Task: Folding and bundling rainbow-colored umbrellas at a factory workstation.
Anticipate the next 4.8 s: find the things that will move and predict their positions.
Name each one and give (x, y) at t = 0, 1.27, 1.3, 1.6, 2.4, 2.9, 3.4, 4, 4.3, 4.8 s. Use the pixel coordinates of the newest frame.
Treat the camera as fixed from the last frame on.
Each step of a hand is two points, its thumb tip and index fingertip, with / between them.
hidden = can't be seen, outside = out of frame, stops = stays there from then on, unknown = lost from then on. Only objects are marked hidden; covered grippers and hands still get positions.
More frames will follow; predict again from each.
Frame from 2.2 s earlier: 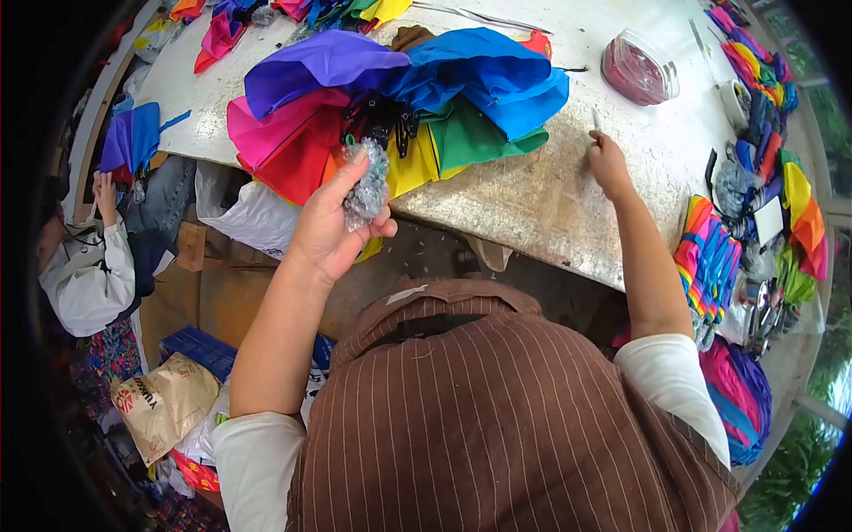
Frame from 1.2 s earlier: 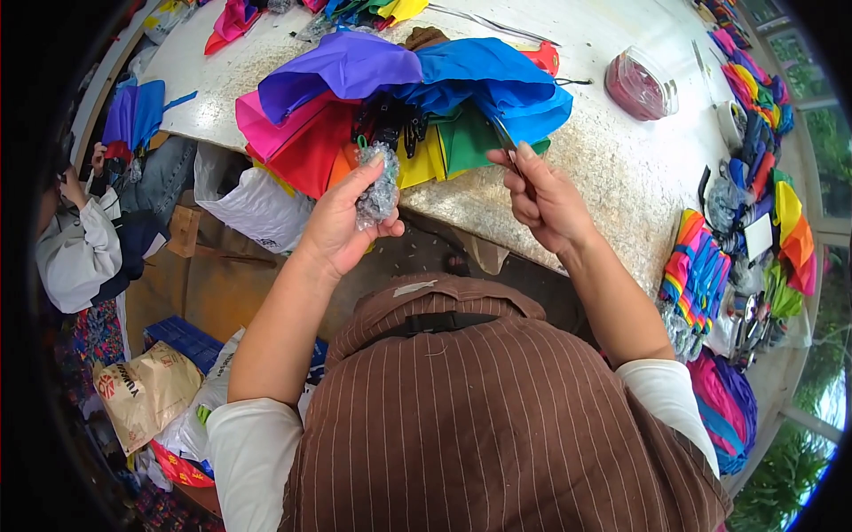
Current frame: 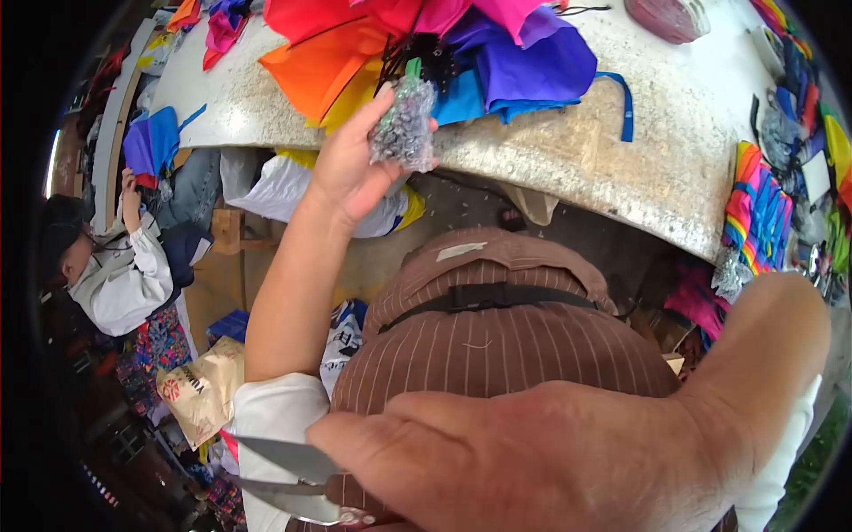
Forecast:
rainbow folding umbrella: (423, 60) (502, 64) (497, 56) (444, 57) (426, 73) (423, 70) (426, 64) (428, 75) (434, 63) (448, 67)
red-handled thread snips: (306, 479) (547, 196) (545, 192) (554, 183) (491, 162) (489, 174) (487, 211) (489, 187) (519, 217) (572, 143)
left hand: (388, 89)/(417, 93) (449, 99)/(497, 110) (429, 88)/(482, 97) (357, 97)/(410, 81) (366, 138)/(404, 124) (365, 139)/(401, 125) (366, 126)/(398, 128) (390, 140)/(418, 147) (434, 139)/(423, 132) (449, 113)/(455, 114)
right hand: outside/(352, 478) (550, 201)/(547, 199) (551, 201)/(548, 197) (553, 198)/(552, 188) (488, 177)/(509, 165) (486, 204)/(490, 172) (490, 226)/(496, 209) (502, 205)/(514, 190) (530, 235)/(532, 217) (575, 143)/(562, 152)

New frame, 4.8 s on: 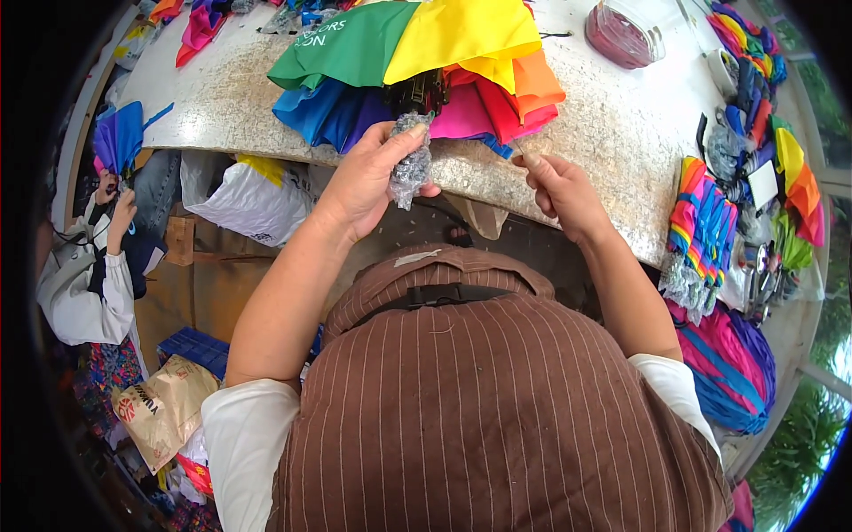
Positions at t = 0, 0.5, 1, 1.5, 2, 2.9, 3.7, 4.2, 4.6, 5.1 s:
rainbow folding umbrella: (419, 82) (419, 70) (419, 71) (405, 78) (415, 54) (468, 43) (554, 137) (631, 115) (591, 141) (576, 136)
red-handled thread snips: (523, 157) (570, 134) (592, 126) (611, 119) (611, 119) (611, 119) hidden hidden hidden hidden
left hand: (418, 125)/(420, 127) (389, 122)/(400, 127) (386, 131)/(392, 134) (424, 145)/(433, 144) (224, 191)/(263, 155) (423, 36)/outside (469, 212)/(419, 229) (478, 188)/(433, 181) (555, 252)/(510, 192) (540, 399)/(539, 299)
right hand: (528, 156)/(515, 165) (573, 141)/(573, 140) (536, 203)/(524, 206) (497, 179)/(495, 161) (434, 176)/(438, 161) (448, 143)/(391, 121) (573, 170)/(560, 153) (621, 159)/(610, 142) (543, 192)/(554, 145) (571, 190)/(580, 155)

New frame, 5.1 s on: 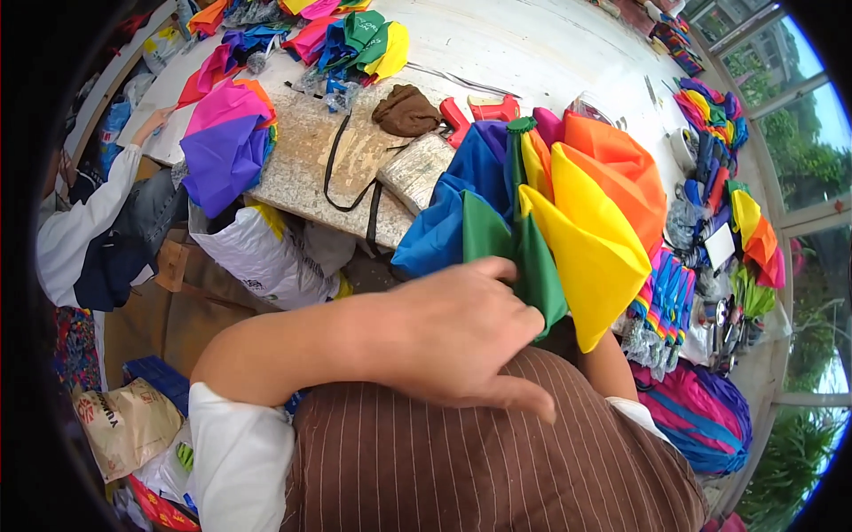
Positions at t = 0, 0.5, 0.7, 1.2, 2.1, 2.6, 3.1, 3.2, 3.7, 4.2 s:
rainbow folding umbrella: (546, 219) (517, 235) (509, 243) (509, 229) (513, 263) (545, 201) (573, 235) (587, 215) (590, 234) (589, 234)
left hand: (519, 413)/(514, 342) (434, 137)/(434, 164) (554, 224)/(565, 243) (570, 361)/(590, 323) (398, 23)/outside outside (433, 198)/(418, 177) (383, 149)/(379, 136) (429, 146)/(428, 151) (444, 111)/(441, 159)
right hand: (541, 266)/(549, 236) (534, 262)/(545, 237) (516, 250)/(528, 218) (542, 250)/(544, 230) (573, 233)/(577, 220) (546, 180)/(583, 121) (559, 237)/(549, 218) (578, 262)/(554, 246) (602, 269)/(558, 262) (588, 229)/(544, 225)

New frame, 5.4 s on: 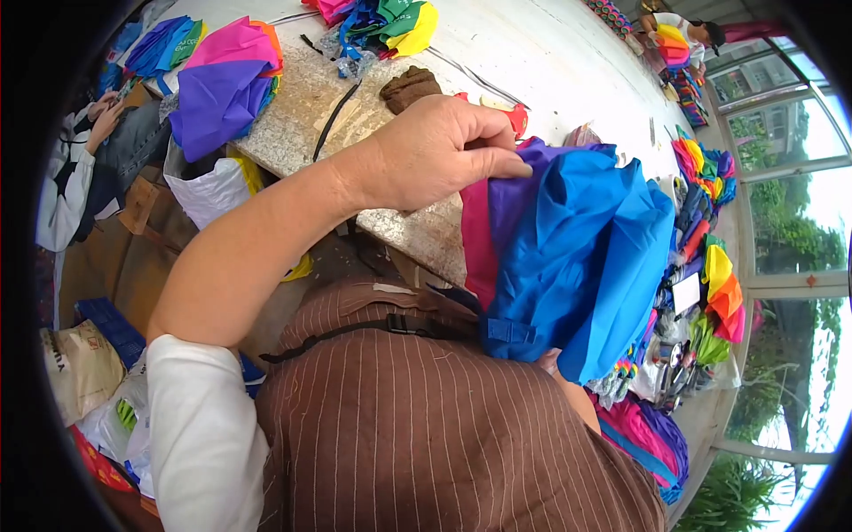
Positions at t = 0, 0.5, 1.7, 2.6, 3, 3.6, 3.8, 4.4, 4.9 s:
rainbow folding umbrella: (570, 253) (569, 259) (520, 223) (418, 109) (467, 144) (430, 225) (426, 238) (357, 228) (402, 295)
left hand: (517, 170)/(498, 173) (466, 118)/(451, 138) (406, 128)/(403, 144) (375, 47)/(409, 27) (327, 33)/(426, 21) (429, 253)/(434, 147) (402, 258)/(422, 190) (345, 234)/(322, 187) (366, 366)/(379, 321)
right hand: (609, 237)/(577, 224) (572, 271)/(536, 262) (521, 317)/(512, 310) (420, 257)/(439, 203) (483, 292)/(450, 285) (492, 217)/(493, 203) (482, 213)/(484, 207) (414, 269)/(420, 247) (443, 313)/(443, 252)

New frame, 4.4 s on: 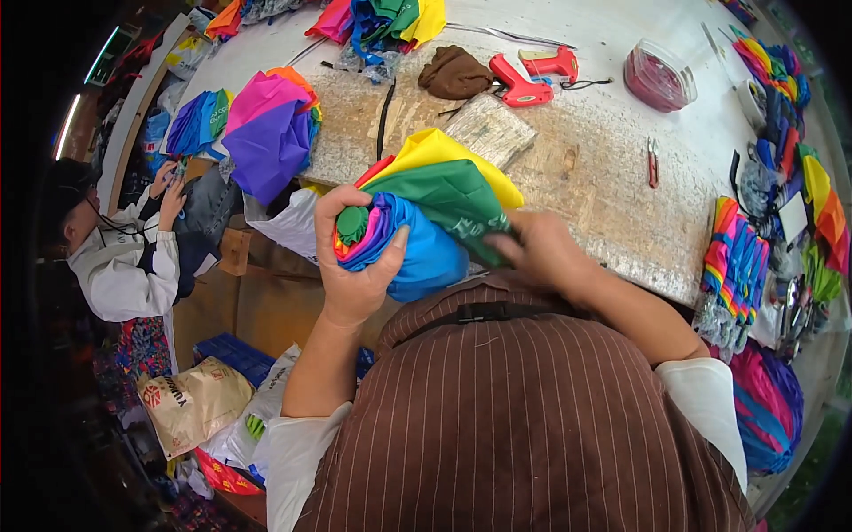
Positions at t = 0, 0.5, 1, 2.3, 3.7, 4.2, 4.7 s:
rainbow folding umbrella: (419, 223) (464, 281) (467, 301) (492, 303) (479, 298) (492, 283) (489, 280)
left hand: (402, 235)/(364, 202) (441, 355)/(441, 312) (444, 379)/(438, 347) (455, 372)/(455, 342) (460, 370)/(462, 338) (454, 360)/(459, 327) (457, 352)/(461, 318)
right hand: (493, 247)/(495, 223) (516, 289)/(496, 229) (545, 375)/(534, 360) (585, 300)/(592, 271) (500, 294)/(497, 268) (574, 255)/(583, 220) (535, 291)/(551, 262)

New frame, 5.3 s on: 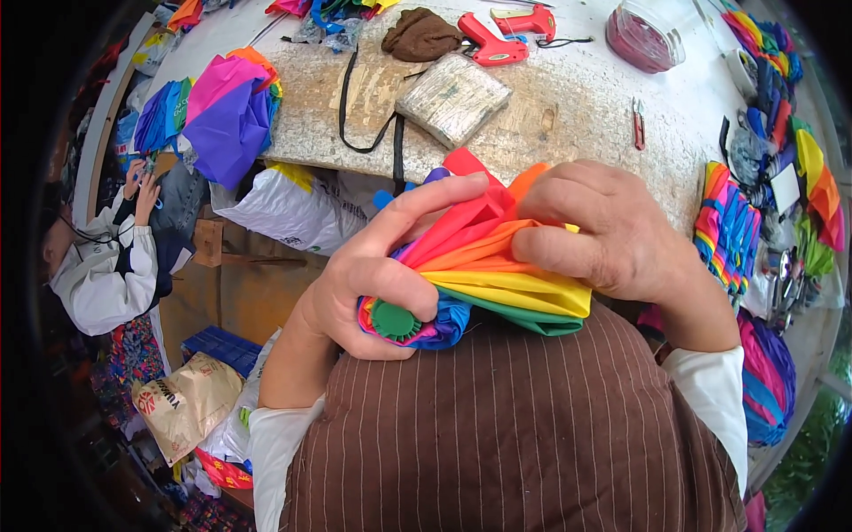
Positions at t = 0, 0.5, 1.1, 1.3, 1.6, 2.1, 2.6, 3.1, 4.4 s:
rainbow folding umbrella: (463, 263) (508, 317) (488, 267) (469, 73) (536, 133) (591, 168) (486, 109) (474, 138) (445, 178)
left hand: (427, 352)/(433, 320) (437, 421)/(426, 407) (447, 301)/(408, 186) unknown
right hand: (544, 260)/(532, 243) (573, 305)/(560, 263) (642, 105)/(589, 61) (466, 149)/(422, 56) (520, 185)/(442, 143) (580, 283)/(472, 181) (481, 185)/(474, 99) (505, 132)/(515, 112) (477, 126)/(523, 128)

